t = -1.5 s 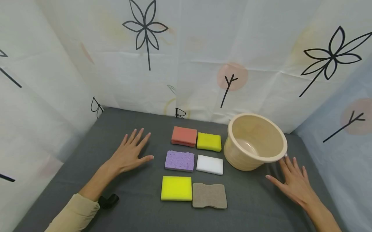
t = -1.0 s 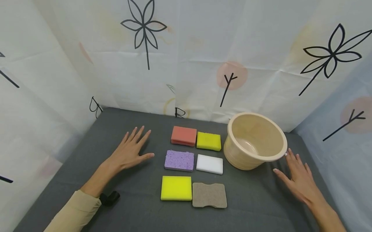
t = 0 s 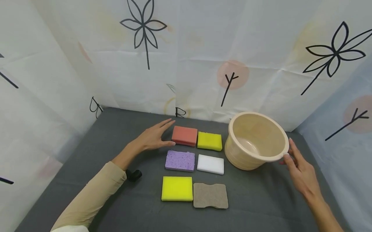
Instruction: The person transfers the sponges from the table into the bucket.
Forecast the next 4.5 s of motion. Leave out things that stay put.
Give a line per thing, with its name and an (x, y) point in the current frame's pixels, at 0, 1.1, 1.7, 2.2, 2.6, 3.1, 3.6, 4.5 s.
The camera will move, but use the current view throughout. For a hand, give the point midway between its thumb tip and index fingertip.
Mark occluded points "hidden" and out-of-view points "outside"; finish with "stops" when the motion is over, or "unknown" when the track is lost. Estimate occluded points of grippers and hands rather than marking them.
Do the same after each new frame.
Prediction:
coral red sponge: (185, 136) (184, 135) (186, 128) (194, 120) (204, 115) (223, 116) (242, 118) (258, 128)
left hand: (174, 133) (183, 134) (184, 127) (192, 119) (203, 113) (223, 112) (241, 116) (258, 125)
right hand: (288, 148) (282, 144) stops

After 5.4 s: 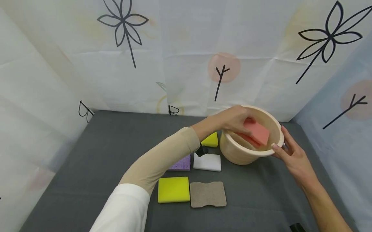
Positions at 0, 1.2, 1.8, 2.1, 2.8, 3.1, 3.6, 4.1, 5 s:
coral red sponge: (255, 133) (245, 144) stops
purple sponge: (182, 164) (182, 164) (182, 164) (182, 164) (182, 164) (182, 164) (175, 161) (177, 155) (190, 142)
left hand: (255, 129) (237, 116) (207, 125) (195, 131) (177, 151) (175, 158) (175, 162) (176, 157) (188, 144)

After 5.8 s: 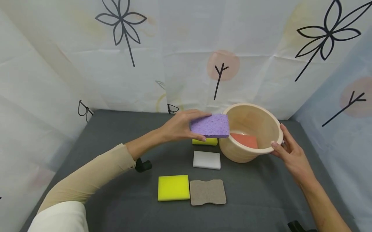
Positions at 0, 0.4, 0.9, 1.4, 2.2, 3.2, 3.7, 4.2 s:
purple sponge: (210, 125) (218, 119) (235, 115) (246, 118) (253, 130) (251, 136) (248, 144) (248, 144)
left hand: (208, 127) (217, 119) (234, 114) (246, 120) (251, 132) (251, 134) (250, 133) (234, 129)

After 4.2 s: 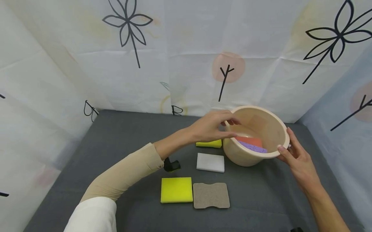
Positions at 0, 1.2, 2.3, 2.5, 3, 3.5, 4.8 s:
large yellow sponge: (177, 190) (177, 190) (177, 190) (177, 190) (176, 182) (177, 173) (198, 151)
left hand: (239, 132) (198, 156) (180, 193) (180, 193) (179, 187) (181, 176) (199, 152)

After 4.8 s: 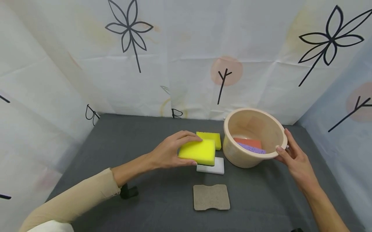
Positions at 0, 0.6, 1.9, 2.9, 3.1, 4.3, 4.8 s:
large yellow sponge: (197, 151) (210, 137) (243, 126) (257, 127) (257, 129) (243, 136) (243, 136)
left hand: (198, 154) (210, 140) (242, 128) (256, 128) (257, 130) (231, 118) (214, 120)

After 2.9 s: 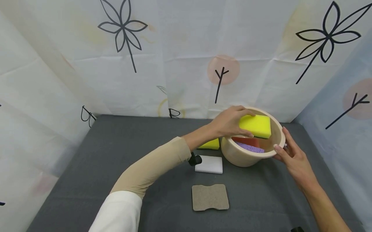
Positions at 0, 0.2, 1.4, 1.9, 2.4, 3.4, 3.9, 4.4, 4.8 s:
large yellow sponge: (255, 126) (255, 127) (241, 135) stops
small yellow scouring sponge: (211, 144) (211, 144) (211, 144) (211, 144) (211, 144) (208, 138) (206, 130) (206, 120) (209, 114)
left hand: (254, 127) (255, 128) (228, 117) (212, 120) (207, 135) (206, 140) (204, 132) (204, 121) (206, 114)

